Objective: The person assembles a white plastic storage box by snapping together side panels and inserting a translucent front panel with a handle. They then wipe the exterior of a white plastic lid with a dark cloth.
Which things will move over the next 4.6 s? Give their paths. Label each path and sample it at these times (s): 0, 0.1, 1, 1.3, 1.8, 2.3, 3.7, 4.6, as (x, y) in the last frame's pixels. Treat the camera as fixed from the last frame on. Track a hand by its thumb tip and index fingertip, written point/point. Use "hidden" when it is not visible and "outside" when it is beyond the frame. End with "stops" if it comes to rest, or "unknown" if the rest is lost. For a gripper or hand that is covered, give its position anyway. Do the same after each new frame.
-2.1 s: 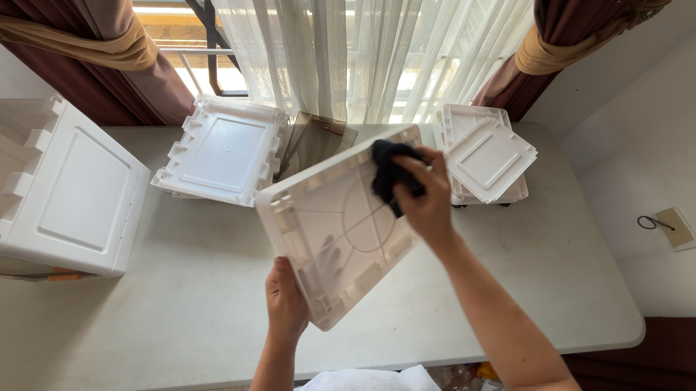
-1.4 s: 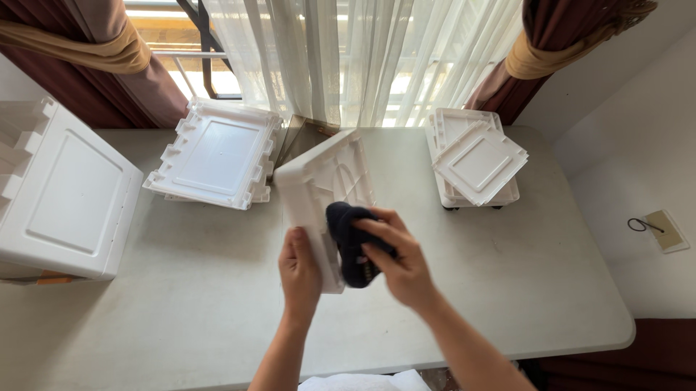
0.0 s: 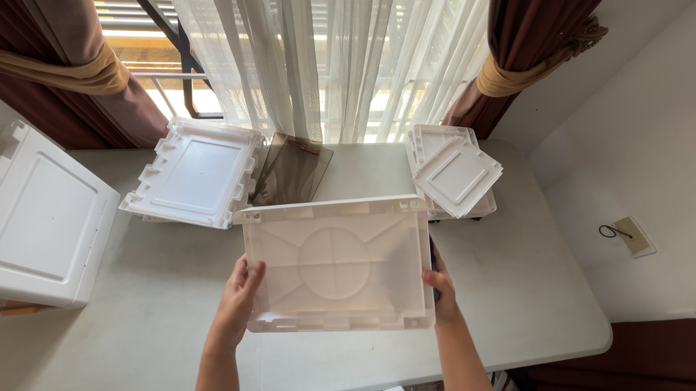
white plastic lid: (336, 264) (339, 266) (332, 256) (339, 249) (349, 253) (330, 243) (334, 244) (332, 237)
dark cloth: (434, 269) (441, 268) (386, 211) (347, 225) (328, 221) (347, 226) (355, 235) (354, 226)
left hand: (261, 262)/(261, 247) (261, 274)/(262, 259) (278, 272)/(283, 251) (293, 265)/(298, 244) (322, 258)/(321, 233) (318, 274)/(319, 217) (319, 257)/(335, 207) (320, 282)/(314, 235)
right hand: (427, 274)/(416, 235) (434, 257)/(414, 230) (373, 217)/(384, 202) (337, 234)/(346, 213) (326, 238)/(319, 214) (344, 231)/(339, 215) (357, 247)/(348, 231) (354, 235)/(350, 220)

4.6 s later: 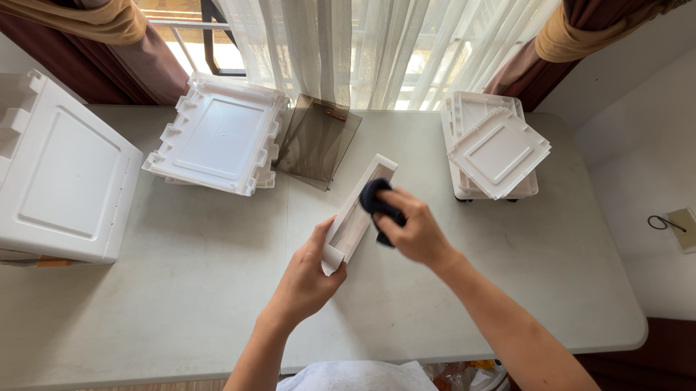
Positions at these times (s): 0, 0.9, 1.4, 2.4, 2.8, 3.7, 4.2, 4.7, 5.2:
white plastic lid: (357, 217) (352, 215) (350, 217) (356, 220) (356, 215) (358, 238) (360, 228) (343, 200) (368, 196)
dark cloth: (380, 206) (365, 219) (392, 199) (389, 217) (388, 202) (418, 181) (418, 172) (415, 206) (421, 217)
left hand: (343, 264)/(338, 215) (326, 254)/(324, 212) (329, 250)/(323, 209) (371, 213)/(372, 198) (349, 198)/(356, 197) (299, 264)/(322, 253) (313, 260)/(333, 255) (292, 238)/(306, 218) (326, 240)/(332, 219)
right hand: (379, 216)/(375, 200) (355, 245)/(341, 229) (385, 223)/(384, 194) (393, 216)/(407, 202) (388, 201)/(396, 191) (412, 195)/(410, 180) (412, 176)/(414, 162) (410, 195)/(405, 185) (410, 194)/(404, 191)

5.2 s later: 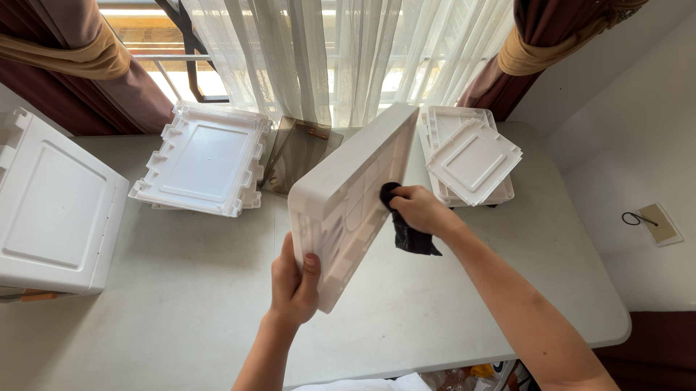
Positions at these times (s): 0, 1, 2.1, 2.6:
white plastic lid: (350, 204) (319, 191) (288, 307) (242, 302)
dark cloth: (407, 223) (356, 303) (385, 291) (327, 324)
left hand: (311, 249)/(318, 228) (300, 228)/(302, 227) (197, 311)/(230, 302) (118, 325)/(161, 299)
right hand: (395, 201)/(390, 199) (347, 293)/(333, 284) (368, 265)/(371, 259) (307, 299)/(314, 286)

